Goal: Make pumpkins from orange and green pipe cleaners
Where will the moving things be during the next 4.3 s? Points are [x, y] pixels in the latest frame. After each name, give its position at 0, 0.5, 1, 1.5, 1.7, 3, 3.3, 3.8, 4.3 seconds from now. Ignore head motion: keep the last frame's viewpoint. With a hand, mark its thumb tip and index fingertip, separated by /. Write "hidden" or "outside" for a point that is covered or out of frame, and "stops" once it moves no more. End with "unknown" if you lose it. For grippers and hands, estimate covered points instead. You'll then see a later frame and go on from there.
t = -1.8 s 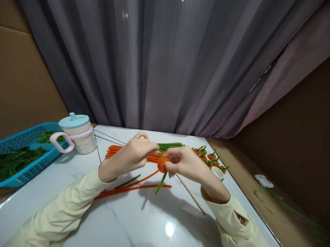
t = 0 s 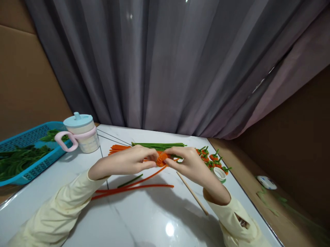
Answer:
orange pipe cleaner pumpkin: [162, 159] [164, 155] [162, 157] [163, 159] [161, 159] [166, 151] [165, 148] [162, 147] [161, 150]
green pipe cleaner stem: [175, 159] [163, 168] [165, 178] [168, 174] [169, 176] [174, 177] [180, 172] [170, 157] [170, 156]
left hand: [157, 162]/[155, 167] [161, 163]/[155, 169] [161, 159]/[168, 155] [164, 157]/[172, 155] [162, 157]/[168, 151] [164, 151]/[169, 147] [166, 145]/[172, 141] [168, 146]/[175, 151] [164, 141]/[165, 152]
right hand: [166, 156]/[162, 159] [168, 153]/[167, 158] [165, 158]/[164, 164] [167, 154]/[162, 163] [172, 145]/[168, 157] [179, 155]/[173, 161] [174, 156]/[169, 163] [168, 156]/[164, 160] [166, 157]/[162, 156]

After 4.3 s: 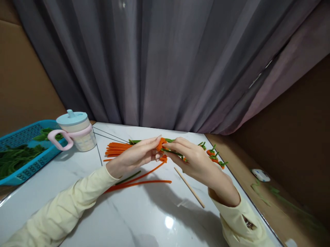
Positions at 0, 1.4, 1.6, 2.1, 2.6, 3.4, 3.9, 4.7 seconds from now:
orange pipe cleaner pumpkin: [161, 145] [164, 153] [163, 153] [162, 155] [164, 154] [166, 154] [166, 156] [166, 172]
green pipe cleaner stem: [170, 151] hidden [173, 152] [170, 153] [187, 167] [175, 178] [170, 178] [179, 202]
left hand: [164, 136]/[165, 147] [166, 155]/[175, 156] [166, 155]/[175, 154] [167, 157]/[172, 150] [170, 155]/[173, 149] [171, 160]/[174, 152] [166, 159]/[171, 154] [170, 173]/[175, 173]
right hand: [167, 152]/[162, 151] [170, 152]/[169, 158] [170, 153]/[170, 156] [172, 151]/[170, 157] [177, 150]/[172, 152] [176, 155]/[173, 159] [175, 154]/[172, 162] [185, 168]/[170, 179]

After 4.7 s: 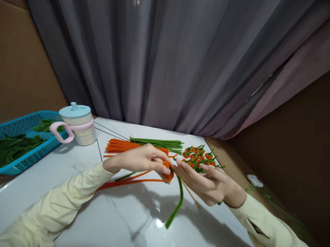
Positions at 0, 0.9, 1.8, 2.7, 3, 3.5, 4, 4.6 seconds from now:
orange pipe cleaner pumpkin: [168, 172] [169, 177] [170, 181] [174, 174] [175, 171] [173, 192] [173, 184] [180, 179]
green pipe cleaner stem: [180, 202] [171, 210] [157, 176] [178, 154] [182, 154] [188, 195] [180, 179] [197, 192]
left hand: [173, 174]/[177, 174] [169, 179]/[173, 184] [168, 182]/[173, 187] [171, 177]/[172, 183] [172, 178]/[179, 178] [178, 191]/[185, 199] [172, 187]/[172, 194] [179, 179]/[186, 174]
right hand: [188, 170]/[171, 179] [179, 184]/[181, 188] [181, 196]/[181, 195] [186, 181]/[186, 196] [184, 176]/[183, 188] [185, 182]/[178, 184] [182, 175]/[176, 187] [189, 173]/[188, 184]

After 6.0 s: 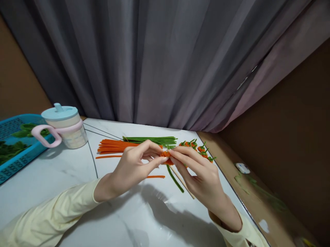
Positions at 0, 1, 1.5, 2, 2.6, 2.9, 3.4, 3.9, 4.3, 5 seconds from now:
orange pipe cleaner pumpkin: [167, 157] [171, 161] [172, 161] [174, 166] [167, 168] [152, 172] [156, 183] stops
green pipe cleaner stem: [174, 178] [188, 190] [191, 187] [195, 188] [185, 188] [165, 178] [174, 179] stops
left hand: [167, 159]/[163, 155] [168, 158]/[170, 153] [165, 156]/[167, 154] [164, 161]/[171, 162] [158, 166]/[162, 167] [147, 172]/[149, 173] [149, 185]/[152, 184] [148, 187]/[152, 184] [149, 186]/[153, 184] [149, 187]/[151, 189]
right hand: [177, 160]/[166, 156] [177, 165]/[169, 156] [178, 165]/[171, 155] [180, 168]/[172, 160] [176, 166]/[168, 160] [176, 172]/[173, 167] [153, 188]/[153, 178] [157, 188]/[154, 179] [157, 187]/[153, 179] [157, 187]/[152, 177]

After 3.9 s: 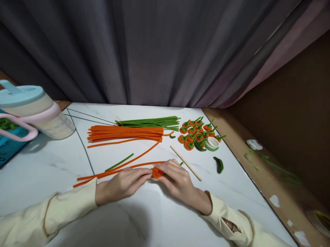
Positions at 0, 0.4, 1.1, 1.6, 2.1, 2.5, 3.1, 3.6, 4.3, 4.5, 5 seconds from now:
green pipe cleaner stem: [181, 163] [181, 164] [181, 164] [183, 165] [184, 167] [184, 167] [184, 166] [167, 175] stops
left hand: [148, 177]/[153, 173] [149, 176]/[154, 172] [149, 176]/[152, 177] [152, 172]/[155, 176] [157, 172]/[152, 180] [156, 170]/[145, 186] [157, 165]/[149, 180] [157, 165]/[154, 173] [157, 171]/[155, 174] [156, 167]/[153, 171] [156, 169]/[154, 171]
right hand: [159, 178]/[154, 168] [158, 177]/[153, 168] [159, 175]/[151, 166] [160, 173]/[154, 162] [159, 173]/[153, 162] [157, 174]/[153, 163] [159, 173]/[155, 162] [157, 176]/[157, 166] [155, 179]/[155, 167] [157, 178]/[158, 168] [165, 175]/[155, 174]

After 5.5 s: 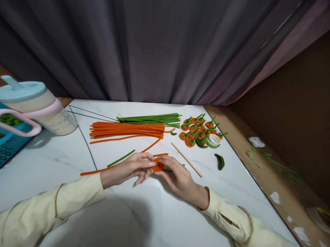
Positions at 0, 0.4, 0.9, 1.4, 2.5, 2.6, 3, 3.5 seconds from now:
green pipe cleaner stem: [168, 171] [167, 165] [171, 156] [172, 163] [149, 186] [149, 186] [151, 189] [154, 195]
left hand: [156, 163]/[154, 164] [156, 161]/[154, 161] [152, 162]/[151, 158] [154, 161]/[154, 158] [157, 164]/[159, 159] [156, 165]/[160, 159] [158, 170]/[159, 162] [159, 171]/[159, 164]
right hand: [159, 173]/[157, 163] [163, 170]/[163, 161] [174, 163]/[180, 142] [168, 165]/[162, 156] [160, 172]/[160, 170] [161, 173]/[162, 176] [162, 172]/[161, 177] [160, 172]/[164, 178]

